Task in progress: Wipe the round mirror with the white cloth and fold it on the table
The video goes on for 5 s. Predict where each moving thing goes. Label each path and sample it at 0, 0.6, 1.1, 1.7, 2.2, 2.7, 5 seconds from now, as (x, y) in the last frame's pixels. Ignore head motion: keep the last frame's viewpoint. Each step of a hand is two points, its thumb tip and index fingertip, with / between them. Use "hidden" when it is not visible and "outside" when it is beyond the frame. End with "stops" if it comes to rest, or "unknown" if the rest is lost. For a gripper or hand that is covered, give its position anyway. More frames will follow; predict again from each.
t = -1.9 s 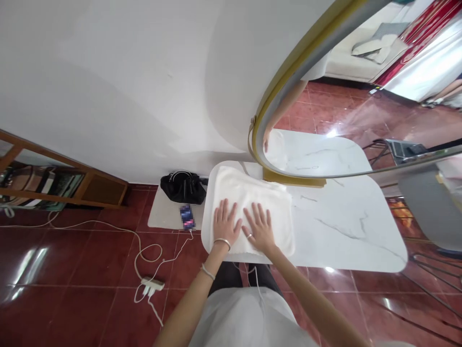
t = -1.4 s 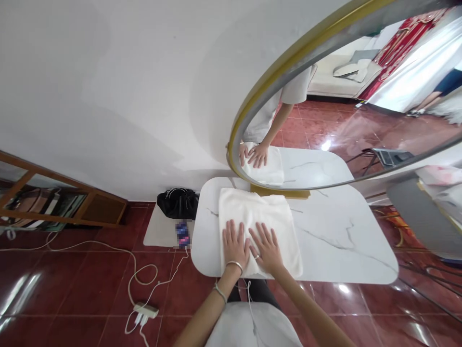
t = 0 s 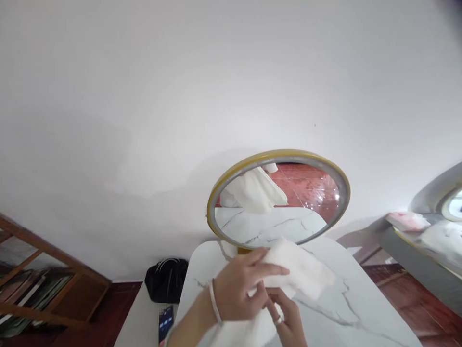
white cloth: (278, 284) (273, 190) (270, 195) (262, 204) (278, 182) (255, 194) (269, 194)
left hand: (260, 284)/(289, 274) (243, 158)/(254, 153) (270, 172)/(275, 161) (219, 187)/(218, 177) (257, 148)/(255, 161) (215, 186)/(217, 187) (243, 185)/(229, 171)
right hand: (268, 298)/(261, 303) (318, 177)/(303, 169) (275, 196)/(300, 180) (242, 198)/(240, 182) (267, 164)/(274, 147) (231, 189)/(226, 174) unknown

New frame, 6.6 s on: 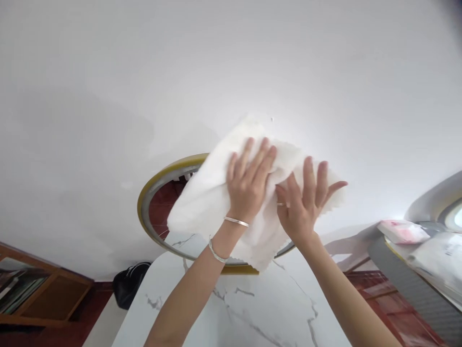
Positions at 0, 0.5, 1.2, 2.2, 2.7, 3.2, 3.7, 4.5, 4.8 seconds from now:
white cloth: (253, 193) (268, 252) (272, 203) (238, 193) (242, 268) (272, 210) (285, 279) (289, 318) outside
left hand: (273, 170)/(274, 147) (300, 241)/(309, 241) (224, 197)/(231, 178) unknown
right hand: (281, 187)/(284, 169) (295, 260)/(292, 260) (255, 212)/(249, 197) (247, 199)/(229, 192) (246, 252)/(233, 253) unknown

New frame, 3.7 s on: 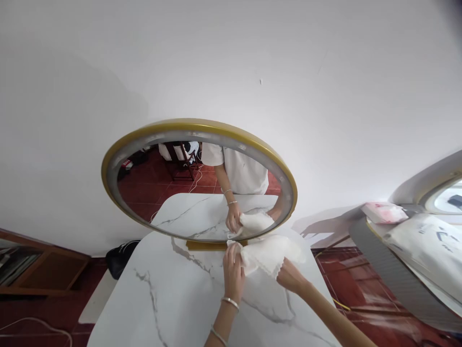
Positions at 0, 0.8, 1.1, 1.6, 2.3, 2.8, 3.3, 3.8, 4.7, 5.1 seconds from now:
white cloth: (267, 255) (265, 289) (248, 322) outside outside outside (229, 336) outside (287, 302) (285, 298)
left hand: (236, 262)/(244, 252) (213, 290)/(212, 291) (191, 312)/(196, 310) (177, 333)/(179, 335) outside (131, 302)/(134, 301) outside (235, 271)/(241, 270) (259, 260)/(252, 243) (259, 253)/(252, 239)
right hand: (270, 264)/(266, 257) (325, 333)/(307, 305) outside/(288, 318) outside outside (296, 315)/(298, 301) outside (335, 279)/(337, 267) (304, 241)/(301, 234) (306, 240)/(301, 232)

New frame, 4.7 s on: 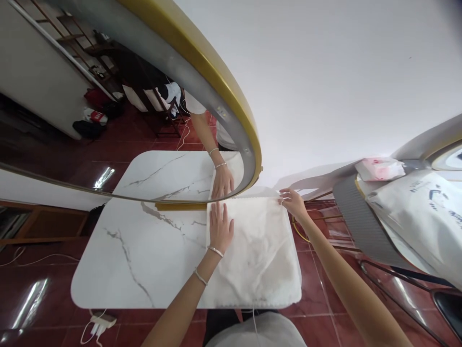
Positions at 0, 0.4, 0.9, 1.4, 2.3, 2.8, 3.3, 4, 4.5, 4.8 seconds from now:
white cloth: (253, 253) (252, 250) (251, 247) (250, 230) (251, 231) (253, 215) (258, 252) (254, 236) (244, 262) (241, 258)
left hand: (231, 219)/(227, 204) (233, 213)/(227, 199) (236, 208)/(230, 197) unknown
right hand: (280, 201)/(279, 194) (283, 200)/(279, 192) (268, 211)/(266, 200) (255, 198)/(252, 185) (259, 219)/(261, 203) (260, 203)/(264, 189) (268, 261)/(275, 240) (256, 258)/(257, 237) unknown

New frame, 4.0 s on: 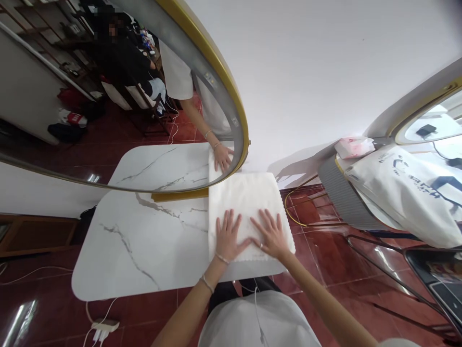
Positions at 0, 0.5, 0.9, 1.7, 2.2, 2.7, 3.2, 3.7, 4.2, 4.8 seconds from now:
white cloth: (249, 217) (241, 240) (239, 237) (203, 242) (193, 238) (167, 241) (176, 243) (149, 247) (138, 248) (139, 241)
left hand: (250, 239)/(241, 215) (220, 227)/(217, 218) (201, 201)/(203, 198) (211, 210)/(209, 194) (227, 209)/(226, 193) (205, 211)/(205, 194) (209, 212)/(208, 197) (182, 220)/(182, 202) (172, 219)/(172, 203) (135, 209)/(135, 197)

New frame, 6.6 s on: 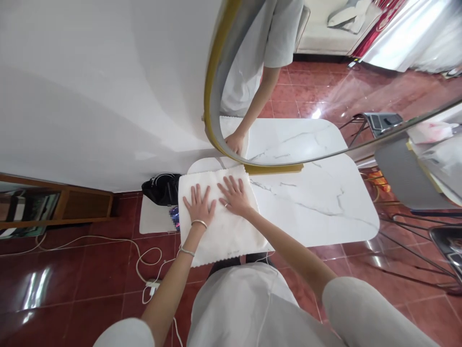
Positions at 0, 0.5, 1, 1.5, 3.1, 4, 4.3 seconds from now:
white cloth: (220, 214) (226, 223) (225, 226) (226, 219) (325, 234) (409, 86) (448, 53)
left hand: (214, 201)/(208, 187) (222, 205)/(218, 190) (220, 208)/(214, 194) (223, 211)/(216, 196) (379, 211)/(394, 213) outside unknown
right hand: (221, 200)/(218, 185) (230, 210)/(229, 195) (228, 211)/(225, 197) (229, 208)/(223, 196) (320, 210)/(341, 195) outside outside

